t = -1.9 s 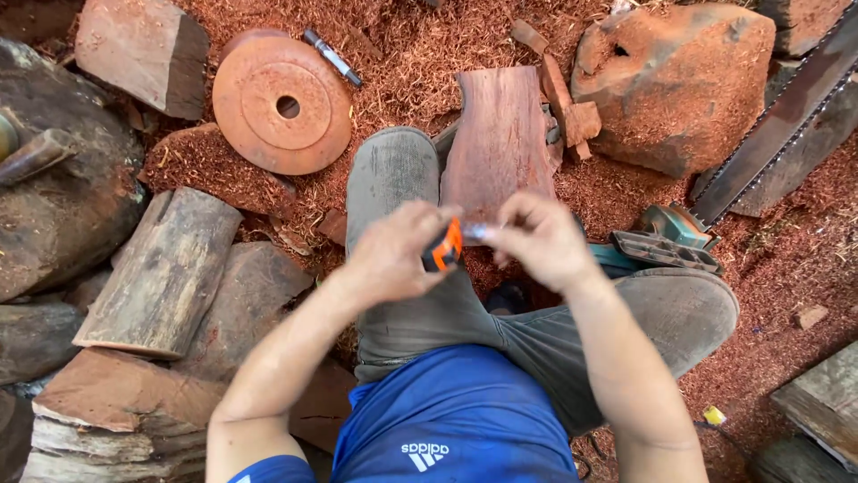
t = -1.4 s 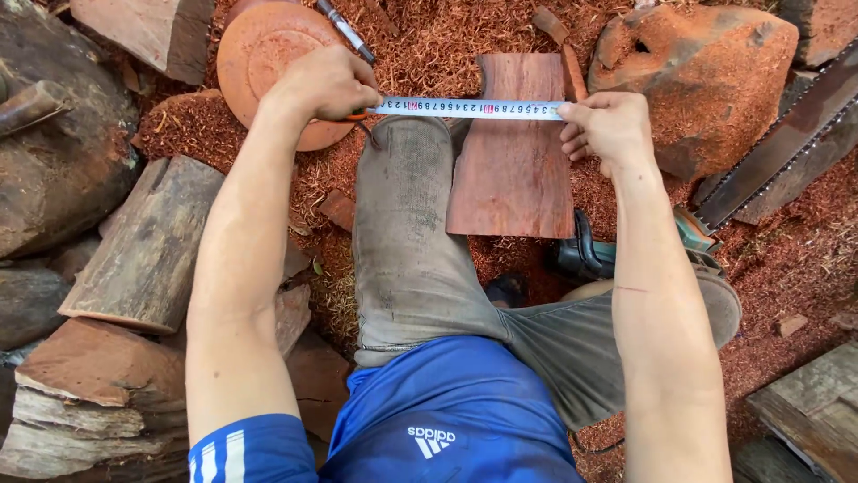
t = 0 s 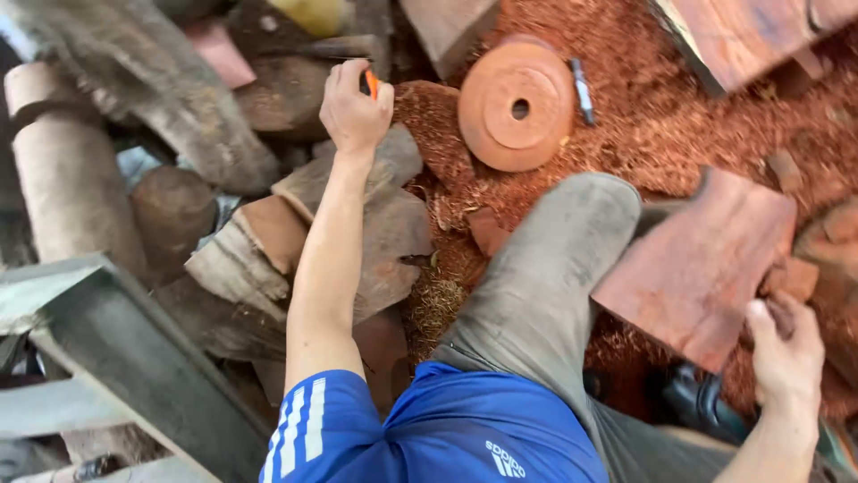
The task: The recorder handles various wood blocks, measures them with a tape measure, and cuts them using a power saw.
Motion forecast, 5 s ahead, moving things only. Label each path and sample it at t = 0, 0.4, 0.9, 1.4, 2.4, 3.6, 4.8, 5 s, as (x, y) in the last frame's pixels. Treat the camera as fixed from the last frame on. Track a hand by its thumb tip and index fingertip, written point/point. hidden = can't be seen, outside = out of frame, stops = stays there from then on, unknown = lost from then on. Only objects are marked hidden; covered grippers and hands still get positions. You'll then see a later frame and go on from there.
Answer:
orange and black tape measure: (369, 85) (264, 67) (315, 75) stops
thick reddish wood block with weathered grey side: (700, 266) (680, 231) (677, 231) (660, 211) (649, 218) stops
left hand: (373, 82)/(361, 65) (278, 62)/(261, 48) (679, 211)/(671, 142) (690, 252)/(682, 236) unknown
right hand: (753, 307)/(775, 296) (712, 277)/(736, 266) (738, 277)/(745, 251) (760, 284)/(790, 263) outside outside outside outside

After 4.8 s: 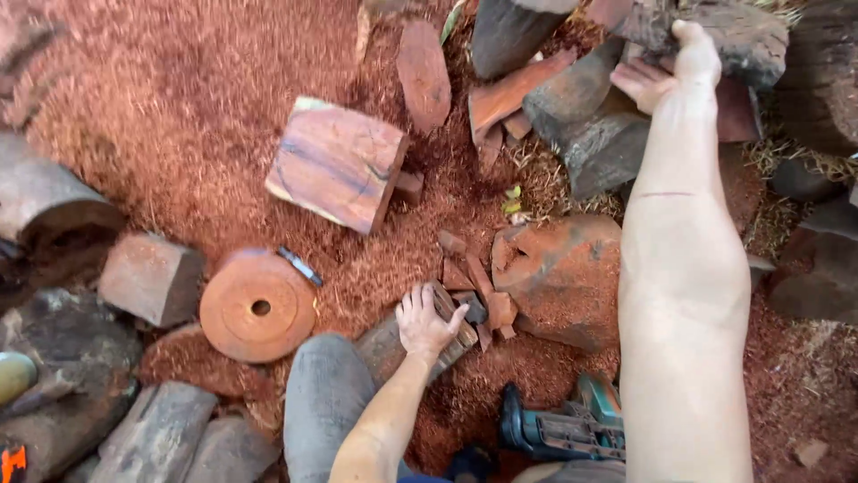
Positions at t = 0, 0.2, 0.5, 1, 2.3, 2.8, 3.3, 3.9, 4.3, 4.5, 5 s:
reddish wood slab with dark streak and pale edge: hidden hidden hidden hidden hidden hidden hidden (752, 29) (748, 171) (656, 287) (664, 404)
rough dark bark-covered wood chunk: (697, 34) (682, 47) (693, 49) hidden hidden hidden hidden hidden hidden hidden hidden
left hand: (467, 309)/(427, 284) (468, 308)/(429, 283) (465, 308)/(426, 281) (462, 309)/(420, 283) (461, 305)/(422, 278) (462, 307)/(422, 281) (465, 303)/(426, 275) (466, 303)/(426, 273) (465, 312)/(424, 285) (457, 322)/(415, 298) (456, 332)/(414, 305)
right hand: (685, 19)/(659, 41) (674, 45)/(661, 37) (698, 53)/(688, 43) (708, 46)/(721, 32) (713, 93)/(780, 71) (670, 128)/(736, 96) (689, 9)/(729, 14) (769, 54)/(787, 45) (751, 217)/(768, 183) (649, 337)/(686, 306) (699, 436)/(693, 392)

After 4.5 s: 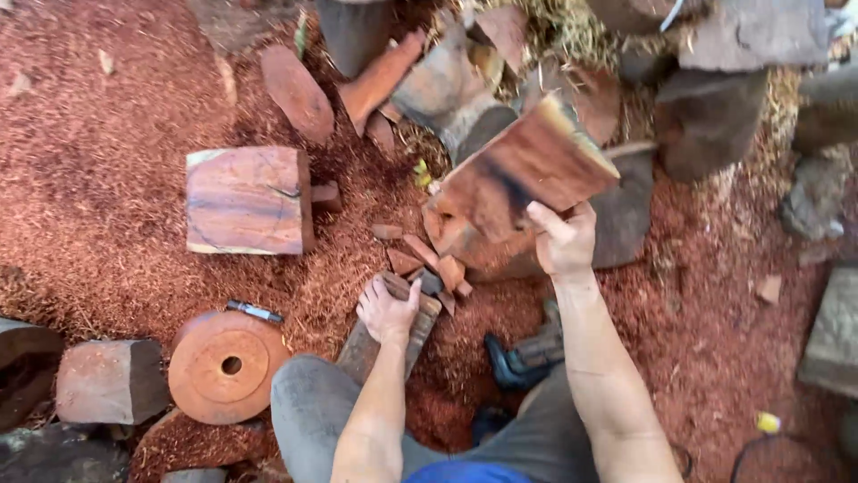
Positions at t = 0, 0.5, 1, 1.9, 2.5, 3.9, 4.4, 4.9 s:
reddish wood slab with dark streak and pale edge: (526, 168) (564, 252) (620, 291) (638, 296) (629, 299) (526, 212) (524, 235) (527, 230)
right hand: (537, 208)/(553, 173) (592, 260)/(583, 234) (613, 266)/(560, 232) (617, 287)/(536, 263) (601, 292)/(539, 278) (551, 244)/(552, 227) (554, 238)/(547, 231) (531, 228)/(539, 243)

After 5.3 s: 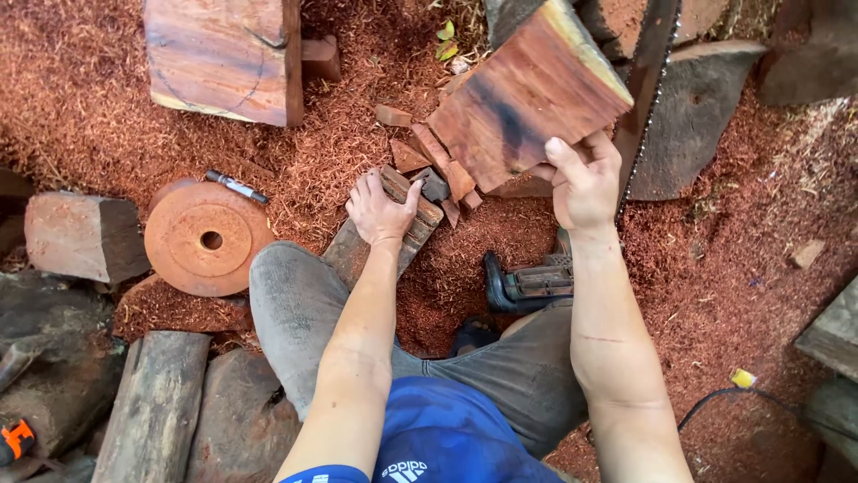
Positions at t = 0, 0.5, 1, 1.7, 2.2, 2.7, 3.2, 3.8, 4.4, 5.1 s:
reddish wood slab with dark streak and pale edge: (528, 97) (486, 127) (434, 221) (387, 253) (387, 257) (398, 260) (401, 200) (397, 254) (393, 271) (403, 255)
left hand: (419, 182)/(372, 169) (422, 180)/(375, 160) (401, 261)/(393, 229) (342, 283)/(331, 259) (342, 282)/(350, 274) (379, 297)/(379, 285) (300, 227)/(323, 198) (370, 265)/(342, 243) (370, 276)/(343, 258) (334, 248)/(322, 250)
right hand: (552, 143)/(557, 116) (526, 176)/(525, 144) (472, 203)/(454, 164) (441, 243)/(432, 220) (441, 243)/(437, 218) (449, 252)/(437, 227) (444, 235)/(433, 163) (431, 271)/(413, 248) (435, 300)/(418, 275) (473, 195)/(430, 195)

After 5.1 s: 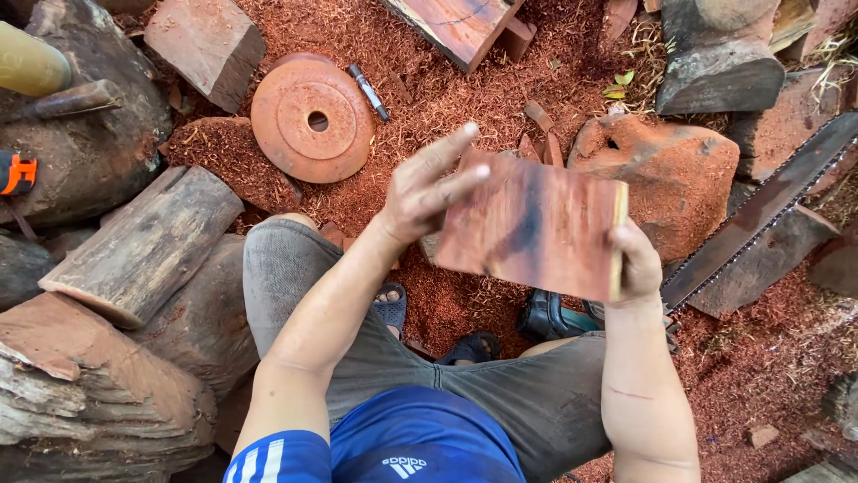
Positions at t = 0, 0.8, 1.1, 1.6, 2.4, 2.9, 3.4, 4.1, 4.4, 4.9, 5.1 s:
orange and black tape measure: (15, 173) outside (9, 140) (181, 225) (369, 288) (524, 341) (555, 338) (541, 322) stops
reddish wood slab with dark streak and pale edge: (532, 225) (555, 174) (598, 186) (591, 179) (468, 272) (688, 171) (708, 183) (690, 180) (691, 182) (686, 181) (683, 180)
left hand: (474, 175)/(488, 167) outside (49, 145)/outside (172, 213)/(155, 190) (413, 237)/(420, 221) (456, 269)/(456, 271) (539, 270)/(516, 277) (534, 262)/(512, 271) (531, 263)/(509, 270) (525, 258)/(504, 273) (524, 257)/(504, 273)
right hand: (639, 222)/(582, 196) (600, 186)/(577, 157) (648, 212)/(623, 189) (649, 211)/(627, 175) (541, 262)/(515, 227) (733, 219)/(700, 200) (742, 228)/(710, 207) (730, 224)/(705, 203) (731, 227)/(701, 208) (728, 226)/(699, 223) (727, 223)/(695, 217)

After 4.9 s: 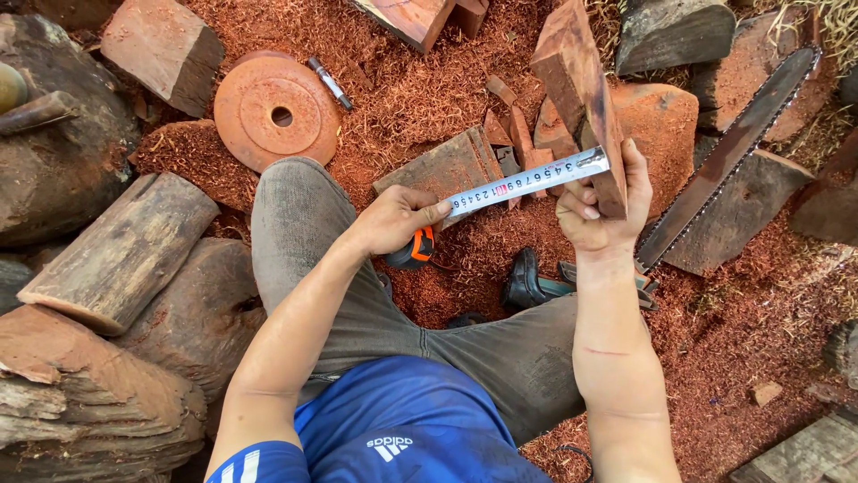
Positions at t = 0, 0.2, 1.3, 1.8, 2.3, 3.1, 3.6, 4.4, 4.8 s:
orange and black tape measure: (414, 246) (416, 245) (413, 239) (415, 223) (438, 182) hidden hidden hidden hidden
reddish wood slab with dark streak and pale edge: (583, 105) (580, 104) (586, 92) (531, 118) (695, 83) outside hidden hidden hidden
grey flared wood chunk with reddish cut face: (673, 32) (673, 32) (673, 32) (673, 32) (673, 32) (673, 32) outside outside outside
left hand: (450, 209)/(438, 229) (449, 208)/(438, 229) (442, 205)/(435, 225) (422, 183)/(435, 192) (458, 182)/(441, 154) (481, 176)/(450, 124) stops
right hand: (633, 143)/(599, 143) (631, 140)/(595, 138) (590, 154)/(632, 139) (545, 153)/(570, 131) (702, 128)/(719, 116) outside outside/(803, 2) (533, 26)/(563, 8) (509, 82)/(525, 68)

